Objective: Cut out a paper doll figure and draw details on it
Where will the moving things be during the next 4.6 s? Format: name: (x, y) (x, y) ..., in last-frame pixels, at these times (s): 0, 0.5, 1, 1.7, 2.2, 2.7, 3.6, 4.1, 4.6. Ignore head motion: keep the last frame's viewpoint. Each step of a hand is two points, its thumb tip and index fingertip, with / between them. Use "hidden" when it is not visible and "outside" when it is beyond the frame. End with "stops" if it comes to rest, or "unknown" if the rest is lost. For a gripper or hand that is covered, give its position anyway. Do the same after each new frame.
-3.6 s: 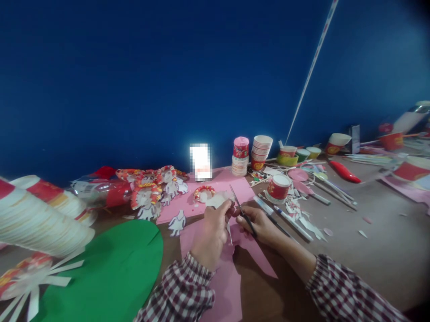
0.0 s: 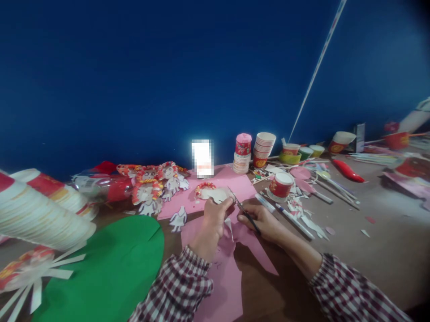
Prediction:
black-handled scissors: (242, 209) (242, 210) (242, 210) (242, 213) (241, 212) (247, 207) (255, 201) stops
white paper doll cutout: (219, 196) (220, 196) (220, 195) (220, 195) (219, 194) (226, 194) (238, 197) stops
left hand: (235, 198)/(223, 198) (237, 199)/(225, 198) (236, 199)/(226, 198) (233, 201)/(221, 196) (231, 202)/(219, 197) (236, 202)/(229, 199) (244, 205)/(242, 201) stops
right hand: (237, 219)/(245, 223) (238, 218)/(244, 223) (238, 219)/(245, 223) (236, 223)/(244, 227) (236, 223)/(237, 225) (238, 213)/(238, 210) (244, 210)/(244, 202) stops

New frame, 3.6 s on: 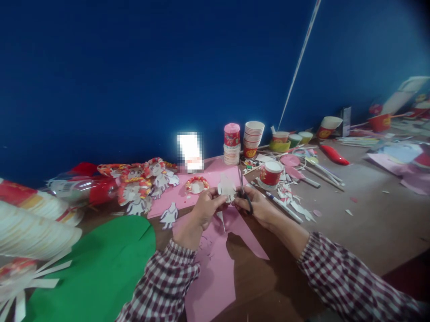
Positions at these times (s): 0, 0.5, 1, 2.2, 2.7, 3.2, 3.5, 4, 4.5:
black-handled scissors: (244, 191) (244, 192) (245, 191) (241, 193) (247, 189) (248, 189) (249, 189) (245, 191) (235, 198)
white paper doll cutout: (227, 189) (227, 189) (228, 188) (224, 192) (223, 193) (224, 194) (224, 193) (228, 199) (219, 197)
left hand: (233, 197)/(232, 192) (230, 197)/(230, 193) (232, 197)/(231, 194) (216, 181)/(225, 186) (232, 195)/(223, 200) (229, 193)/(223, 199) (228, 192)/(223, 192) (233, 203)/(232, 199) (222, 190)/(220, 191)
right hand: (233, 201)/(234, 194) (232, 201)/(233, 193) (233, 201)/(234, 191) (232, 203)/(232, 190) (236, 197)/(238, 184) (237, 197)/(238, 183) (238, 194)/(239, 183) (236, 199)/(236, 184) (229, 206)/(229, 207)

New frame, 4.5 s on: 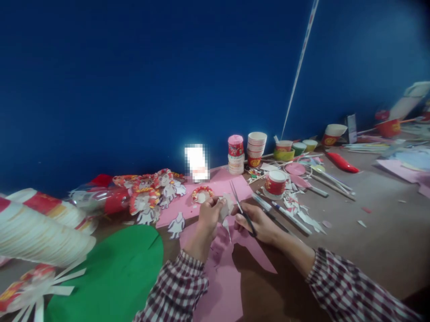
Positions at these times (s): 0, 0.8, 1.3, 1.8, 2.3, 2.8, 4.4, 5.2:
right hand: (235, 216)/(234, 216) (232, 217)/(236, 220) (231, 218)/(236, 222) (232, 220)/(236, 222) (237, 208)/(237, 213) (232, 220)/(235, 222) (230, 223)/(238, 227) (231, 219)/(238, 223)

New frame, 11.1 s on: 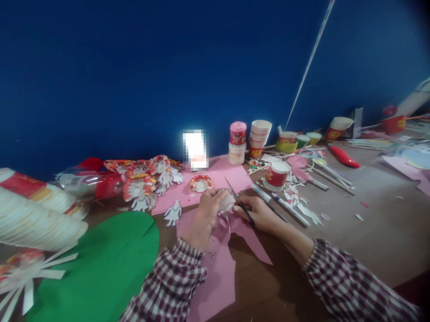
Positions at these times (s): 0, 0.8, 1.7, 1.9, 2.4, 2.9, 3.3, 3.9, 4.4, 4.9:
black-handled scissors: (239, 201) (243, 195) (246, 192) (246, 192) (250, 191) (249, 192) (248, 192) (244, 194) (237, 198) (242, 195)
white paper doll cutout: (227, 201) (224, 196) (224, 191) (224, 191) (224, 192) (229, 197) (232, 192) (220, 184) (206, 178) (206, 178)
left hand: (232, 190)/(227, 194) (228, 193)/(224, 192) (225, 191)/(224, 185) (225, 192)/(224, 185) (226, 191)/(222, 184) (232, 194)/(230, 189) (237, 195)/(236, 192) (223, 188)/(221, 186) (208, 182)/(206, 180) (208, 182)/(206, 181)
right hand: (231, 210)/(238, 214) (234, 200)/(236, 204) (238, 193)/(240, 201) (238, 194)/(239, 201) (238, 194)/(240, 193) (237, 200)/(239, 192) (236, 201)/(238, 193) (235, 204)/(238, 197) (236, 218)/(234, 200) (236, 209)/(234, 195)

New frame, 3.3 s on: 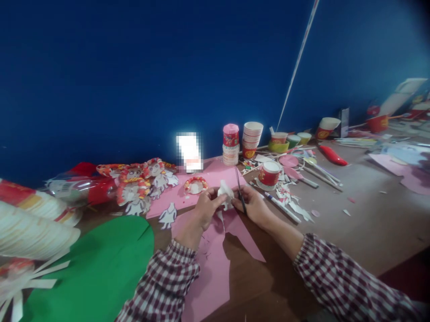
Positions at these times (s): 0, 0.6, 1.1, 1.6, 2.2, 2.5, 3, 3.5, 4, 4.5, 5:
black-handled scissors: (241, 192) (237, 195) (230, 198) (235, 195) (229, 200) (228, 202) stops
white paper doll cutout: (225, 193) (214, 185) (199, 180) (200, 180) (201, 181) (201, 181) (202, 181) (204, 180) (208, 179) (217, 181) (218, 182)
left hand: (230, 196)/(230, 193) (217, 189)/(215, 188) (202, 184)/(200, 182) (202, 184)/(200, 182) (203, 184)/(202, 183) (204, 185)/(201, 183) (204, 186)/(202, 182) (208, 189)/(204, 183) (210, 188)/(206, 182) (218, 192)/(215, 184) (219, 193)/(215, 184)
right hand: (230, 201)/(231, 193) (228, 205)/(232, 198) (230, 219)/(228, 200) (230, 210)/(228, 196) (229, 211)/(228, 207) (227, 214)/(230, 212) (226, 217)/(231, 216) (227, 216)/(227, 212) stops

